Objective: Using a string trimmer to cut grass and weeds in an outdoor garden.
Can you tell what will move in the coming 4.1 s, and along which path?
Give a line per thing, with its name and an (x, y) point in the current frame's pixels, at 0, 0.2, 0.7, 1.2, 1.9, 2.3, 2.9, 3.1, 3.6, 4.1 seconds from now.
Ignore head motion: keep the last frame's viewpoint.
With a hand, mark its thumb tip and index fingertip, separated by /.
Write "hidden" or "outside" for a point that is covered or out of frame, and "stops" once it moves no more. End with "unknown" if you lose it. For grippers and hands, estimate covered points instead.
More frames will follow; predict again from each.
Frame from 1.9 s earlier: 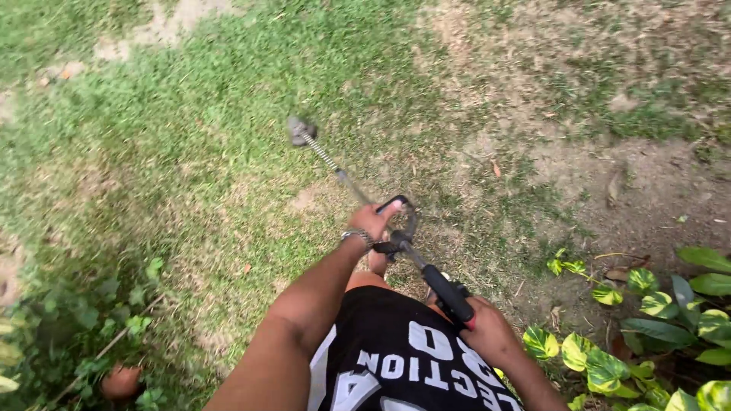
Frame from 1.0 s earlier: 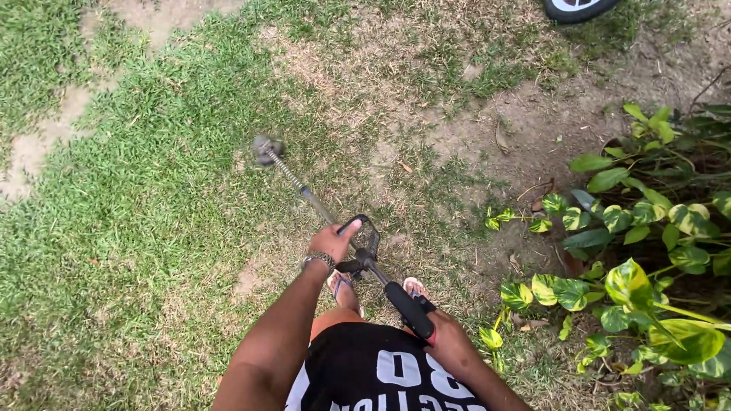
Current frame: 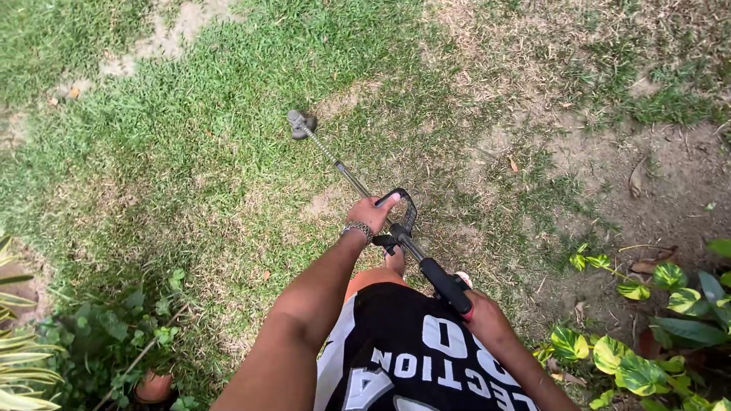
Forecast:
string trimmer with metal shaft and black handles: (368, 196) (367, 203) (435, 209) (446, 212) (412, 274) (460, 284) (415, 282) (388, 291) (400, 308) (444, 309)
left hand: (398, 197)/(385, 211) (401, 202)/(387, 217) (472, 220)/(450, 233) (484, 224)/(458, 237) (449, 280)/(428, 281) (497, 301)/(470, 302) (448, 291)/(425, 301) (422, 296)/(404, 300) (436, 311)/(417, 324) (477, 326)/(452, 326)
right hand: (456, 312)/(458, 303) (470, 328)/(468, 310) (503, 371)/(507, 352) (505, 378)/(510, 359) (509, 406)/(511, 394) outside outside outside/(480, 409) outside outside

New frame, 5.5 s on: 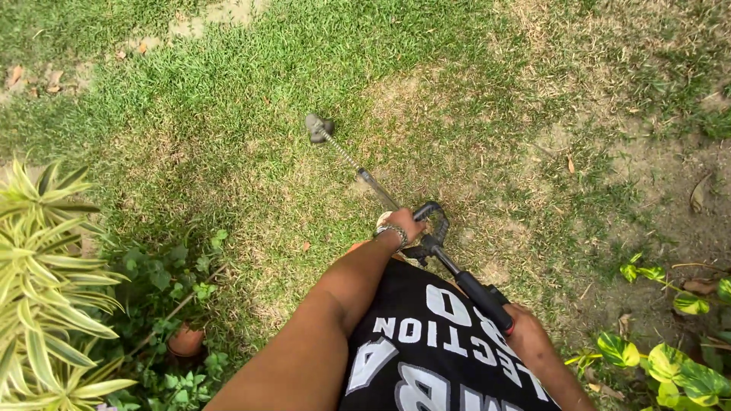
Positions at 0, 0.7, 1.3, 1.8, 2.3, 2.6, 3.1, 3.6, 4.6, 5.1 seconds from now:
string trimmer with metal shaft and black handles: (395, 209) (429, 135) (377, 134) (373, 137) (399, 118) (370, 112) (308, 130) (362, 151) (369, 194) (378, 211)
left hand: (426, 226)/(413, 227) (440, 162)/(432, 156) (391, 152)/(387, 151) (385, 156)/(384, 152) (409, 141)/(405, 138) (381, 133)/(378, 133) (330, 148)/(321, 147) (385, 168)/(378, 169) (387, 206)/(382, 206) (399, 220)/(394, 218)
right hand: (500, 329)/(500, 323) (434, 286)/(449, 271) (418, 264)/(427, 256) (415, 265)/(427, 260) (415, 259)/(430, 247) (412, 242)/(416, 228) (396, 232)/(392, 219) (449, 270)/(446, 256) (470, 302)/(473, 287) (493, 320)/(490, 300)

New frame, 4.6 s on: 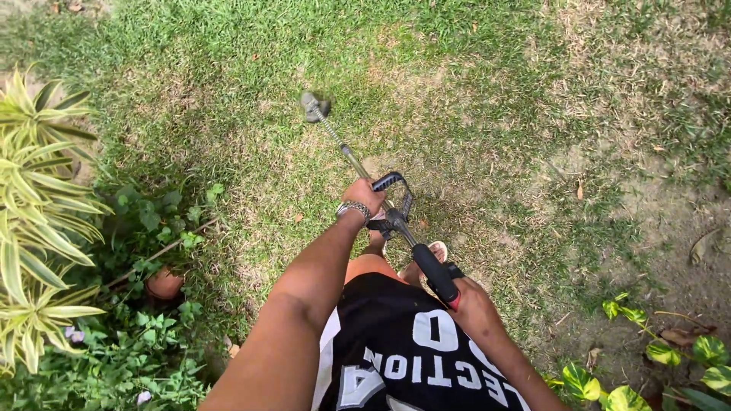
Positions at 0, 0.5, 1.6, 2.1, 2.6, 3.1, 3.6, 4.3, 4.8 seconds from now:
string trimmer with metal shaft and black handles: (367, 178) (372, 197) (341, 220) (306, 209) (318, 179) (272, 182) (243, 157) (317, 124) (415, 112)
left hand: (382, 194)/(378, 193) (391, 210)/(388, 207) (361, 229)/(356, 228) (326, 221)/(321, 221) (339, 195)/(338, 191) (291, 195)/(289, 193) (270, 170)/(268, 168) (334, 145)/(331, 143) (419, 141)/(417, 136)
right hand: (443, 306)/(450, 293) (463, 329)/(464, 309) (438, 334)/(440, 320) (409, 306)/(409, 298) (393, 313)/(395, 291) (362, 289)/(366, 279) (320, 264)/(320, 250) (344, 253)/(353, 244) (423, 256)/(427, 243)

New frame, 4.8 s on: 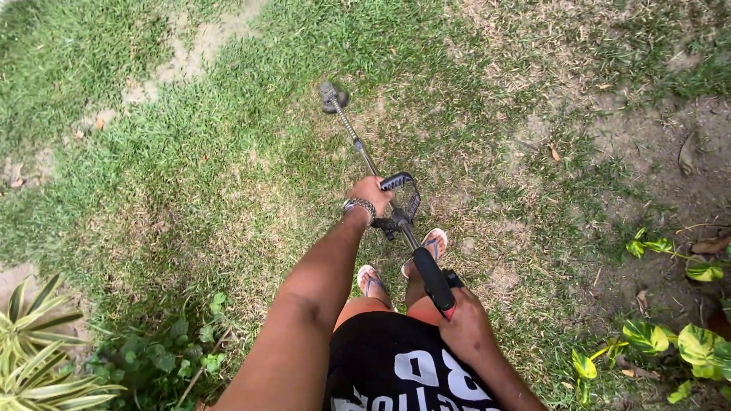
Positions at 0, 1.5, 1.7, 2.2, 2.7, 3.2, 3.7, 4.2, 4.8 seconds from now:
string trimmer with metal shaft and black handles: (377, 176) (352, 131) (320, 139) (289, 142) (344, 93) (356, 66) (279, 93) (258, 108) (308, 92)
left hand: (392, 195)/(388, 191) (369, 145)/(364, 145) (335, 150)/(331, 148) (308, 148)/(303, 148) (358, 106)/(358, 108) (367, 88)/(367, 89) (297, 106)/(294, 107) (282, 116)/(279, 116) (326, 110)/(326, 109)
right hand: (448, 316)/(445, 300) (425, 247)/(430, 243) (410, 238)/(413, 233) (392, 223)/(394, 220) (415, 220)/(415, 215) (393, 201)/(396, 191) (363, 188)/(369, 180) (359, 192)/(361, 180) (390, 214)/(393, 198)

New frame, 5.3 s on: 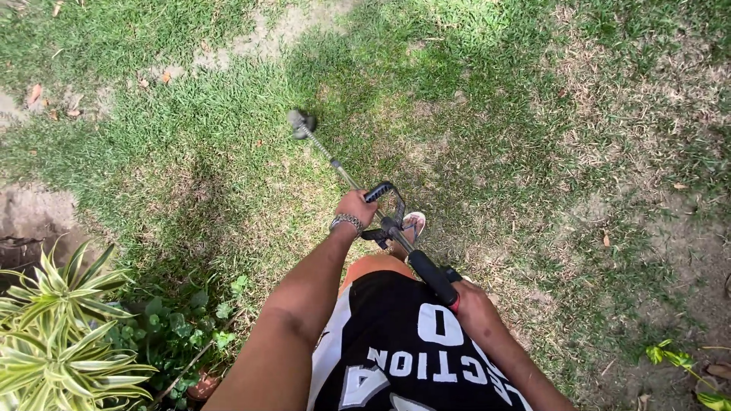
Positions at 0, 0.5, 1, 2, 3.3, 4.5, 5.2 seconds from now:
string trimmer with metal shaft and black handles: (358, 191) (401, 191) (506, 194) (481, 191) (509, 131) (577, 94) (508, 53)
left hand: (375, 204)/(372, 201) (418, 210)/(411, 207) (508, 222)/(506, 218) (486, 216)/(481, 211) (514, 154)/(509, 152) (578, 121)/(573, 118) (519, 77)/(515, 77)
right hand: (446, 303)/(448, 296) (467, 335)/(472, 320) (490, 363)/(502, 346) (521, 355)/(525, 336) (520, 276)/(519, 274) (518, 247)/(538, 238) (514, 199)/(518, 199)

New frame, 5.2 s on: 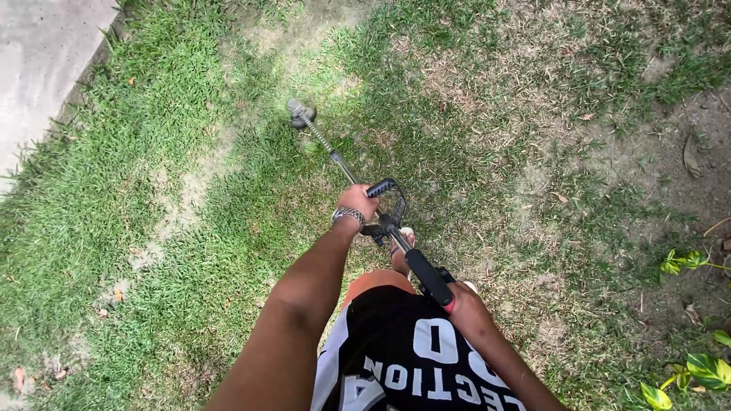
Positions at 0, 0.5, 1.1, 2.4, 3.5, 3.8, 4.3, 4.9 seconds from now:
string trimmer with metal shaft and black handles: (356, 185) (375, 162) (450, 164) (540, 291) (532, 330) (566, 336) (592, 372) (653, 328)
left hand: (377, 199)/(376, 198) (393, 178)/(389, 175) (468, 191)/(464, 186) (550, 317)/(541, 307) (550, 361)/(541, 349) (583, 380)/(576, 366) outside (657, 370)/(650, 360)
right hand: (441, 301)/(444, 296) (456, 301)/(457, 281) (503, 330)/(503, 316) outside outside outside outside outside

